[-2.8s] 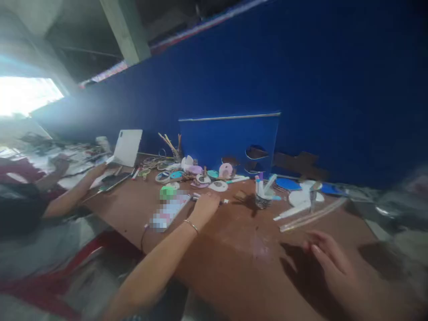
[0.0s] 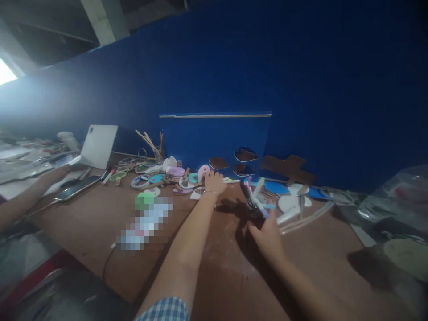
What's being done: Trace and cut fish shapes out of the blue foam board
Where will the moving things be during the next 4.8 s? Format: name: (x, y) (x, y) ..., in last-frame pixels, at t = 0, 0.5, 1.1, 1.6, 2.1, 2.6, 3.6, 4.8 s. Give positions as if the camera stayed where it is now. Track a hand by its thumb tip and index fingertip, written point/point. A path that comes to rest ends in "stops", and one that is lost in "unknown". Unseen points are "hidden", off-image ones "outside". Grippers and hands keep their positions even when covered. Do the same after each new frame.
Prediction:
clear cup of markers: hidden hidden (259, 205) (262, 207) (259, 207) (262, 205) (264, 205) (261, 214)
yellow and green markers: (229, 180) (234, 169) (239, 166) (257, 173) (258, 188) (259, 188) hidden (264, 202)
pink fish cutout: (204, 172) (204, 180) (233, 223) stops
left hand: (225, 182)/(222, 178) (225, 175)/(225, 170) (244, 171)/(246, 178) (257, 179)/(255, 180) (257, 199)/(254, 193) (260, 196)/(253, 190) (265, 190)/(269, 189) (276, 208)/(268, 191)

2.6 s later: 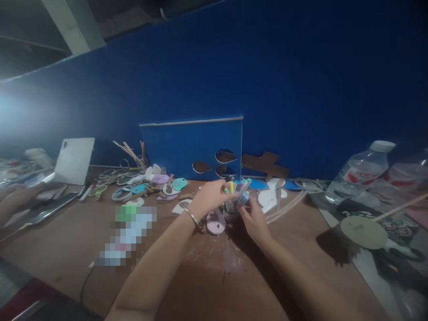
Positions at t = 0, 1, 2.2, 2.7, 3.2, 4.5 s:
clear cup of markers: (234, 204) (235, 203) (237, 211) (236, 215) stops
yellow and green markers: (229, 189) hidden (240, 199) hidden hidden hidden
left hand: (235, 196)/(230, 190) (239, 189)/(244, 188) (250, 205)/(243, 190) (192, 171)/(189, 164) (186, 194)/(178, 179) unknown

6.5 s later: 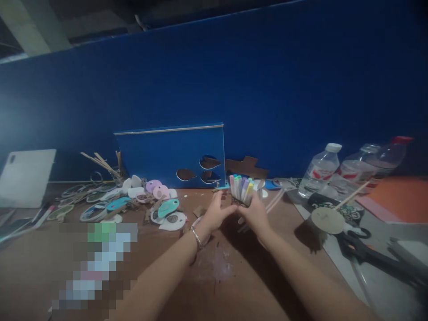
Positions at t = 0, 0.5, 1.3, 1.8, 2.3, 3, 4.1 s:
clear cup of markers: (243, 196) (263, 191) (285, 185) (287, 181) (279, 183) stops
pair of long glue sticks: (273, 202) (273, 202) (262, 217) (264, 219) (272, 214) (228, 201) (226, 231)
slim gray craft knife: (260, 197) (260, 197) (260, 197) (260, 197) (262, 195) (266, 190) (270, 202)
left hand: (237, 206)/(229, 190) (241, 224)/(244, 216) (245, 240)/(249, 223) (250, 239)/(249, 236) (265, 228)/(270, 226) (225, 220)/(225, 229) (230, 220)/(231, 225)

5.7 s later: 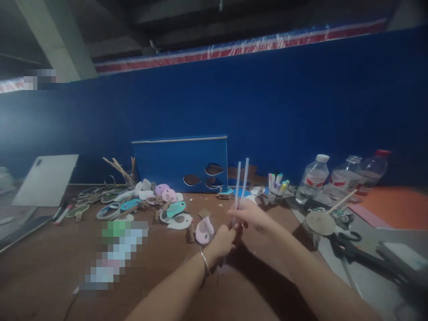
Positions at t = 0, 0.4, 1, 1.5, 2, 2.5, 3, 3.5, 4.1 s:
pair of long glue sticks: (239, 203) (299, 158) (288, 160) stops
white pen: (247, 213) (247, 213) (247, 213) (247, 213) (247, 213) (247, 213) (247, 213) (244, 207) (255, 198)
left hand: (242, 223)/(240, 230) (238, 226)/(239, 232) (239, 233)/(241, 234) (236, 239)/(241, 235) (236, 239)/(241, 236) (236, 239)/(242, 236) (236, 239)/(242, 236) (225, 224)/(229, 225) (243, 247)/(250, 245)
right hand: (228, 211)/(232, 216) (274, 173)/(274, 177) (277, 175)/(280, 180) (278, 171)/(281, 175) (279, 165)/(284, 171) (276, 172)/(286, 167) (283, 176)/(279, 168) (254, 210)/(250, 211) (260, 205)/(258, 200)

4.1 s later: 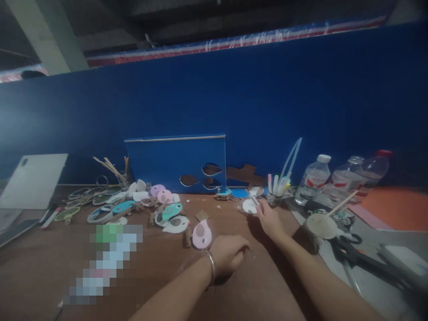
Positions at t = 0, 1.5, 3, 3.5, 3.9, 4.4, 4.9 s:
pink fish cutout: (202, 235) (202, 235) (202, 235) (202, 235) (202, 235) (212, 234) (227, 227)
white pen: (255, 200) (256, 196) (278, 186) hidden hidden hidden hidden
plain white fish cutout: (249, 207) (249, 207) (249, 207) (274, 217) (264, 214) (243, 210) (236, 215)
left hand: (243, 253)/(250, 251) (242, 257)/(251, 259) (244, 260)/(251, 261) (244, 259)/(250, 262) (233, 236)/(236, 233) (212, 219)/(210, 218) (219, 215)/(216, 219)
right hand: (259, 207)/(257, 202) (259, 198)/(259, 212) (287, 187)/(280, 184) (286, 224)/(277, 217) (271, 209)/(269, 210) (252, 211)/(251, 212) (251, 216)/(247, 212)

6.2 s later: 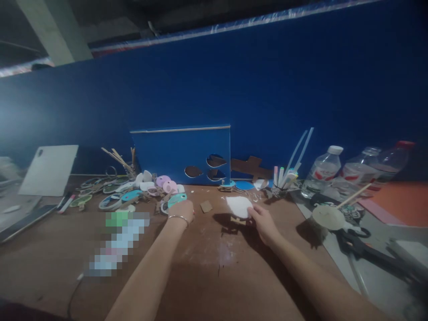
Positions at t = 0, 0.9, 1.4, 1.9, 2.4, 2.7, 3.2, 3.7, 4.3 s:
plain white fish cutout: (239, 206) (245, 201) (250, 208) (240, 205) (234, 210) (235, 209) (235, 212) (238, 206) (239, 205)
white fish cutout with brown spots: hidden (210, 200) (222, 206) (223, 207) hidden hidden hidden hidden (202, 209)
teal fish cutout: (177, 199) (177, 199) (177, 199) (177, 199) (177, 199) (177, 199) (177, 199) (186, 192) (203, 187)
left hand: (195, 213)/(192, 205) (204, 189)/(212, 199) (219, 207)/(217, 202) (219, 205)/(221, 204) (227, 209)/(227, 200) (228, 211)/(229, 201) (226, 212)/(227, 205) (185, 199)/(185, 194) (203, 193)/(201, 188)
right hand: (247, 207)/(245, 210) (254, 204)/(252, 203) (260, 205)/(256, 202) (249, 207)/(246, 204) (243, 212)/(244, 207) (245, 210)/(247, 207) (242, 213)/(241, 206) (245, 209)/(245, 205) (246, 209)/(246, 205)

